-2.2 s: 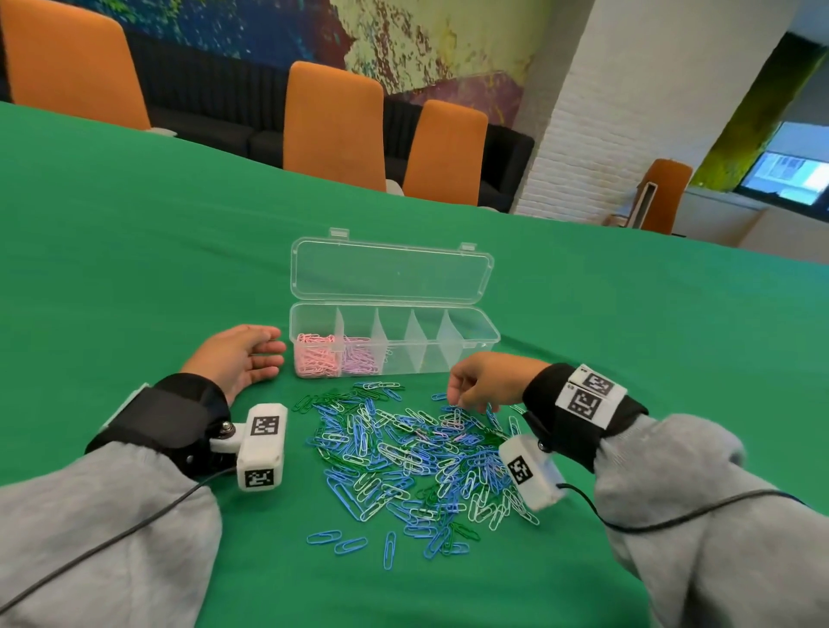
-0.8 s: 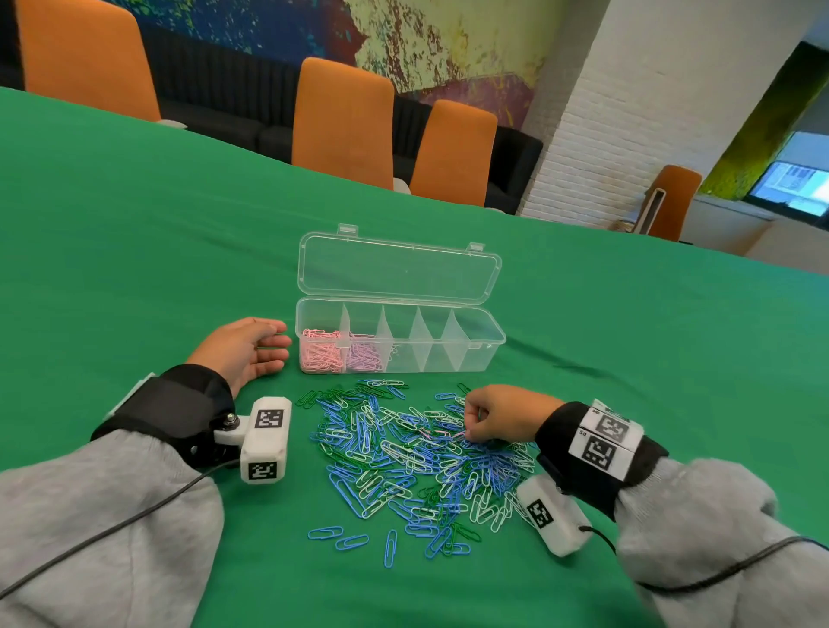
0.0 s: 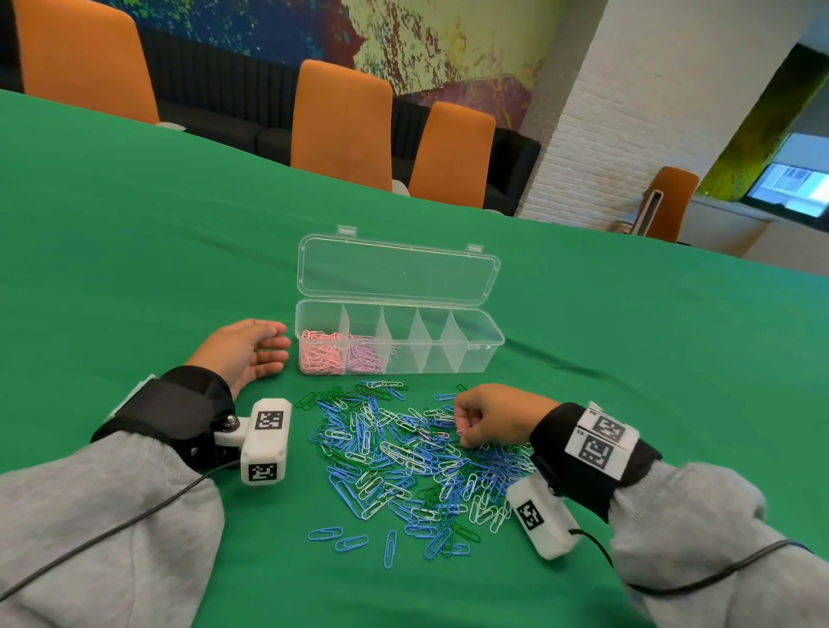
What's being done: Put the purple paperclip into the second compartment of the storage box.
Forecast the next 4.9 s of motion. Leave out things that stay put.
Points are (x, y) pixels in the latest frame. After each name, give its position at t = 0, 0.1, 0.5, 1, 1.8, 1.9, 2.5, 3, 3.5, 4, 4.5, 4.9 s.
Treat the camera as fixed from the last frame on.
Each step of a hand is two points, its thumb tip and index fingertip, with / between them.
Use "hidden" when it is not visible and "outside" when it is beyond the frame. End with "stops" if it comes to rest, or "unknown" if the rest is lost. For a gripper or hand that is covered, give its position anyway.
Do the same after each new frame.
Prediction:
purple paperclips: hidden hidden hidden hidden (448, 399) (439, 388) (384, 305) hidden hidden hidden hidden hidden
white paperclip: hidden hidden hidden hidden hidden hidden hidden (445, 368) (468, 405) hidden hidden hidden
right hand: (460, 441)/(466, 433) (460, 414)/(467, 412) (443, 359)/(442, 359) (428, 412)/(441, 412) (424, 385)/(427, 395) (432, 371)/(415, 370) (403, 257)/(375, 270) (421, 342)/(409, 343) (465, 418)/(458, 416) (456, 421)/(457, 421) (453, 417)/(448, 412) (401, 289)/(402, 278)

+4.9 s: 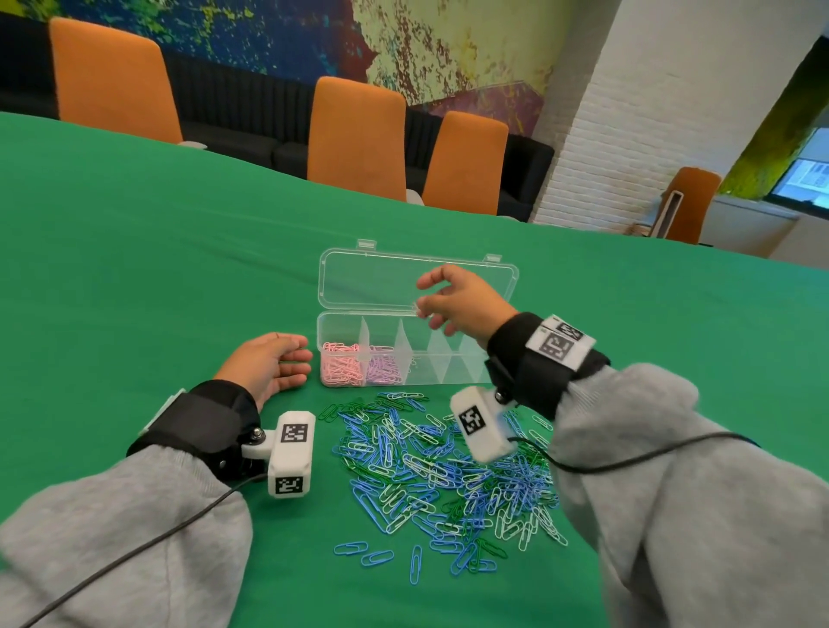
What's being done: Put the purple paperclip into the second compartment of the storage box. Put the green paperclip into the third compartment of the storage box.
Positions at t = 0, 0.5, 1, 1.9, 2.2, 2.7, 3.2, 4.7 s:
blue paperclip: hidden hidden hidden hidden (489, 466) hidden hidden (463, 361)
left hand: (296, 338)/(307, 342) (296, 338)/(307, 342) (296, 338)/(308, 344) (295, 339)/(308, 343) (295, 339)/(307, 343) (296, 340)/(308, 343) (296, 339)/(309, 343) (330, 408)/(336, 411)
right hand: (421, 300)/(422, 289) (530, 446)/(520, 452) (547, 458)/(515, 466) (504, 455)/(512, 457) (485, 462)/(498, 450) (497, 455)/(509, 451) (443, 280)/(448, 287) (559, 375)/(558, 377)

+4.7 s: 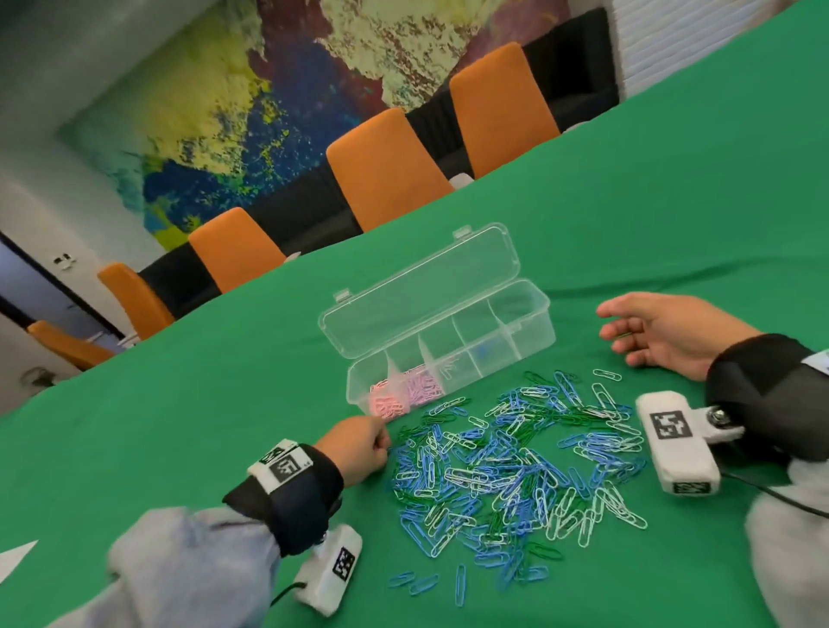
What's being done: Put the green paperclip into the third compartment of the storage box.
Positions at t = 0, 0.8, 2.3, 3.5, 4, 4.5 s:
left hand: (382, 444)/(386, 446) (409, 445)/(405, 437) (424, 350)/(428, 354) (429, 383)/(442, 376) (428, 412)/(443, 405) (429, 427)/(428, 432)

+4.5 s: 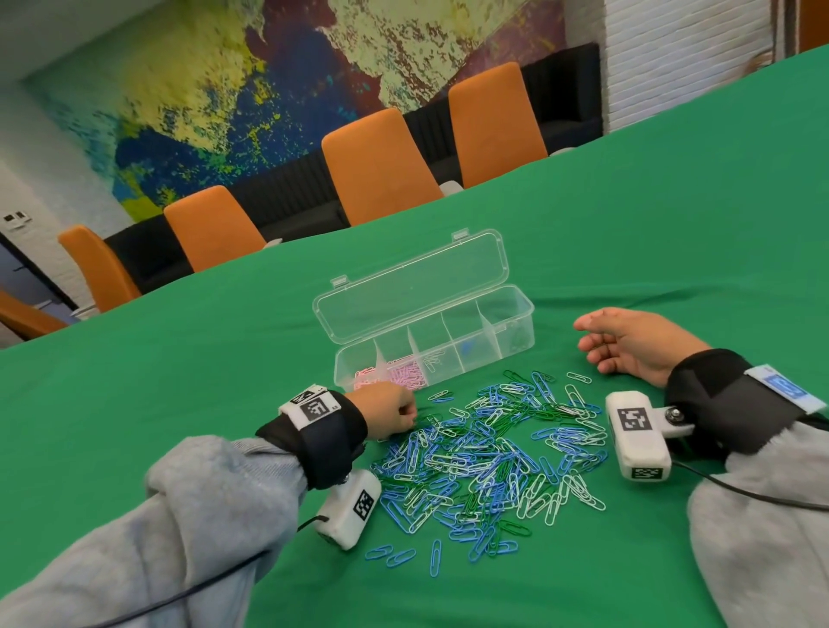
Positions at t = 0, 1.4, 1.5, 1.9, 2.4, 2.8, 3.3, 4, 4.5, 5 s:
left hand: (411, 417)/(410, 422) (401, 459)/(403, 439) (401, 458)/(404, 439) (406, 441)/(401, 428) (418, 431)/(420, 424) (413, 423)/(400, 414) (407, 417)/(419, 399) (394, 394)/(401, 390) (415, 441)/(412, 435) (384, 421)/(382, 425)

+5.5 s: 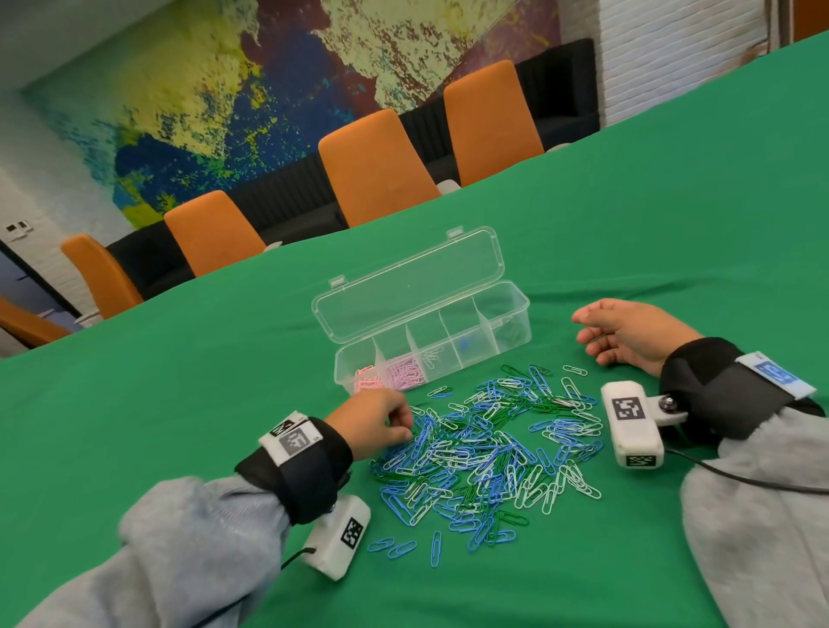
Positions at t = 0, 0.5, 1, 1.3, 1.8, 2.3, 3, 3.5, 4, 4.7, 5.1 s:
bunch of green paperclips: hidden hidden hidden hidden hidden hidden hidden (356, 424) (441, 305) (485, 321) (508, 330)
left hand: (410, 428)/(409, 422) (360, 412)/(354, 410) (344, 487)/(340, 480) (347, 491)/(332, 481) (347, 516)/(333, 509) (382, 442)/(379, 429) (383, 485)/(379, 467) (370, 429)/(360, 426) (434, 282)/(457, 293) (438, 335)/(453, 345) (324, 507)/(337, 488)

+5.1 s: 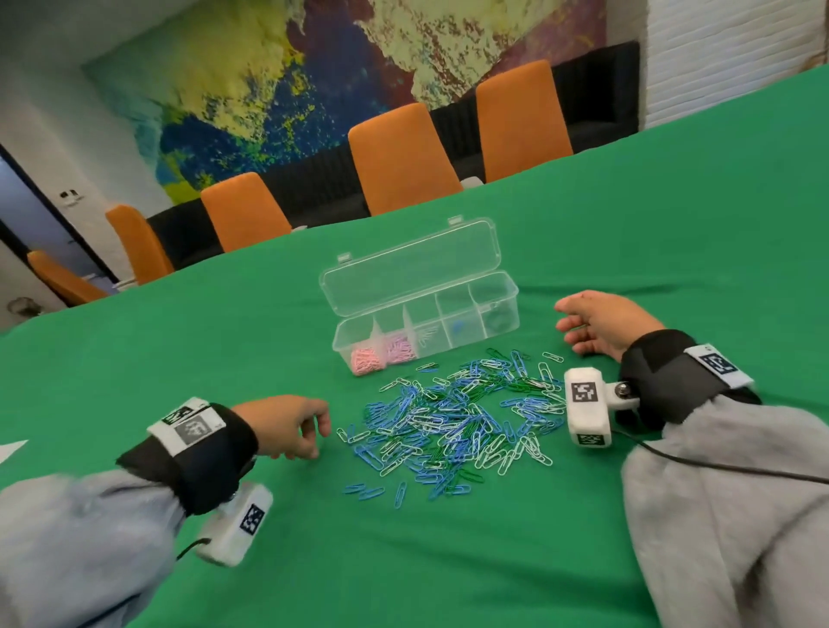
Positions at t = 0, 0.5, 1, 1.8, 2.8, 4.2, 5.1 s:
left hand: (311, 453)/(323, 438) (380, 431)/(378, 415) (369, 423)/(361, 417) (390, 435)/(382, 422) (388, 386)/(380, 387) (413, 355)/(409, 354) (382, 249)/(414, 255)

